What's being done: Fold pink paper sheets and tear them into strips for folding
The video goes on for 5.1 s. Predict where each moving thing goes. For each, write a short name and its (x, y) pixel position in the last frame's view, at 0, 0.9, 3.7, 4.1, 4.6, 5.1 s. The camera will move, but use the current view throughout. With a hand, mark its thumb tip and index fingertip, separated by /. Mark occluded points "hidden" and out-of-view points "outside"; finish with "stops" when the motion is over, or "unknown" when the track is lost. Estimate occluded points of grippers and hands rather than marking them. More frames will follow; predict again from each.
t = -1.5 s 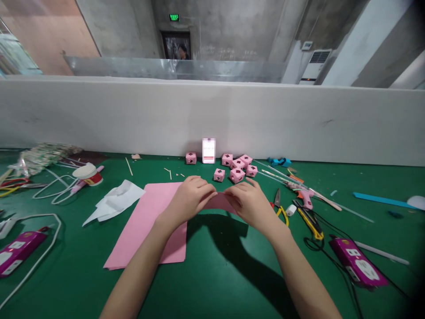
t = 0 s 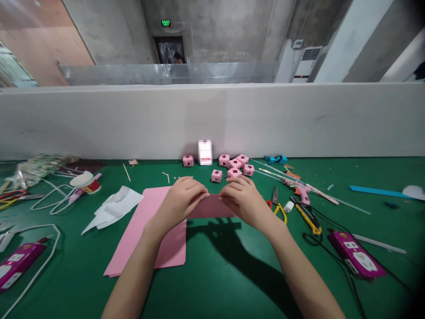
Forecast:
pink paper sheet: (212, 206) (223, 186) (215, 187) (219, 191) (217, 192) (212, 199)
left hand: (208, 195)/(208, 198) (189, 179)/(187, 173) unknown
right hand: (221, 197)/(219, 199) (239, 177)/(237, 177) (219, 179)/(227, 173) (224, 181)/(226, 180) (229, 171)/(235, 162) (220, 171)/(227, 165)

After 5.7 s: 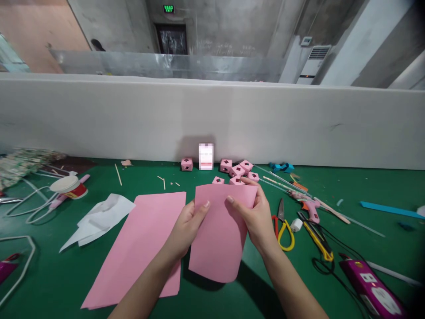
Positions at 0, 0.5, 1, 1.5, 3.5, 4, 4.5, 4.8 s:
pink paper sheet: (219, 232) (212, 223) (222, 230) (224, 256) (202, 217) (207, 220) (202, 221) (203, 221)
left hand: (211, 201)/(216, 195) (199, 193)/(204, 191) (206, 218)/(205, 192) (201, 218)/(213, 220) (199, 211)/(203, 211) (201, 214)/(205, 211) (194, 213)/(197, 207) (191, 213)/(193, 205)
right hand: (229, 197)/(241, 180) (238, 190)/(235, 189) (231, 208)/(222, 204) (217, 219)/(213, 219) unknown

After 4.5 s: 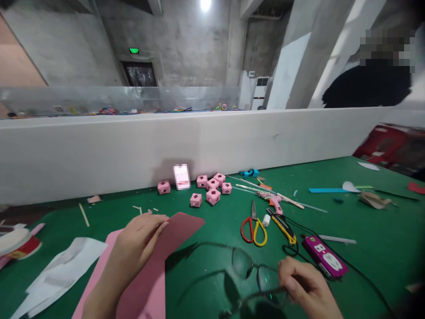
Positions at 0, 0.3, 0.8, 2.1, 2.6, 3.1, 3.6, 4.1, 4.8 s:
pink paper sheet: (174, 233) (174, 233) (172, 238) (172, 235) (172, 236) (179, 233) (202, 208) (176, 204) (189, 218)
dark-framed eyeglasses: (251, 270) (275, 221) hidden (230, 204) stops
left hand: (165, 227)/(169, 222) (162, 228)/(165, 221) (160, 227)/(164, 223) (169, 223)/(174, 221) (171, 225)/(175, 227) (163, 224)/(169, 227) (136, 205)/(142, 199) (170, 205)/(172, 208) (175, 214)/(177, 216)
right hand: (280, 276)/(284, 294) (292, 240)/(299, 247) (242, 192)/(241, 195) unknown

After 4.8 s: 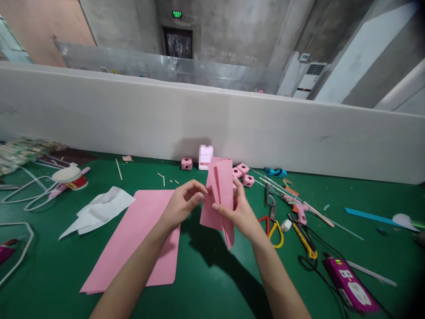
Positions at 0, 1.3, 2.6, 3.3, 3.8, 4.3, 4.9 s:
pink paper sheet: (219, 200) (193, 236) (206, 245) (209, 233) (212, 232) (213, 233) (219, 231)
left hand: (209, 192)/(207, 196) (168, 200)/(166, 206) (202, 220)/(207, 208) (203, 236)/(206, 221) (202, 236)/(206, 219) (203, 235)/(206, 218) (203, 243)/(206, 224)
right hand: (213, 205)/(226, 177) (232, 206)/(233, 211) (239, 218)/(241, 227) (240, 216)/(243, 226) (243, 222)/(245, 229) (245, 223)/(247, 231) (249, 244)/(254, 260)

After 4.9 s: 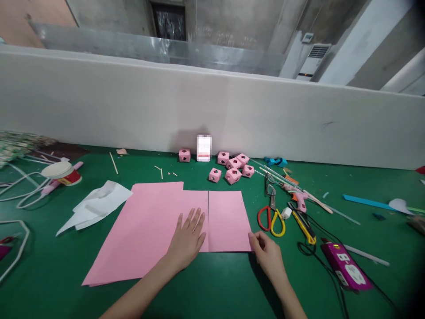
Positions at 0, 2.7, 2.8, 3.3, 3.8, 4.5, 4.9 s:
pink paper sheet: (219, 222) (203, 221) (202, 218) (214, 246) (205, 283) (201, 278) (202, 277)
left hand: (204, 234)/(206, 215) (185, 207)/(213, 215) (189, 206)/(214, 215) (222, 248)/(223, 232) (214, 234)/(216, 230) (215, 239)/(216, 232) (216, 239)/(215, 230)
right hand: (250, 234)/(254, 248) (217, 230)/(220, 235) (213, 233)/(217, 238) (224, 224)/(221, 225) (210, 246)/(208, 251) (217, 236)/(213, 225) (217, 235)/(214, 226)

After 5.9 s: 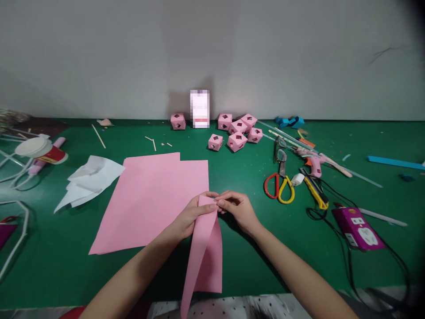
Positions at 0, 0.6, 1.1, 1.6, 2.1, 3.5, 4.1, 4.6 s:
right hand: (218, 202)/(216, 200) (219, 200)/(217, 200) (219, 203)/(217, 201) (218, 206)/(215, 202) (217, 207)/(214, 202) (220, 199)/(222, 207) (218, 207)/(230, 218) (223, 203)/(234, 216)

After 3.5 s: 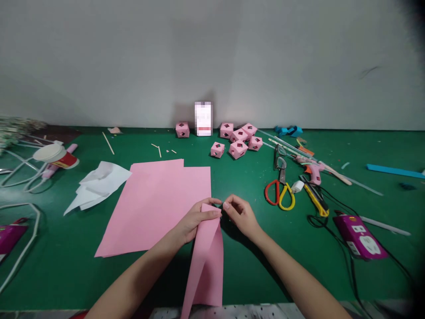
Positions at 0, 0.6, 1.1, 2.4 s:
left hand: (221, 213)/(220, 203) (224, 217)/(222, 207) (219, 211)/(218, 199) (211, 201)/(206, 208)
right hand: (223, 204)/(224, 212) (221, 212)/(232, 223) (226, 208)/(236, 221) (226, 207)/(235, 219)

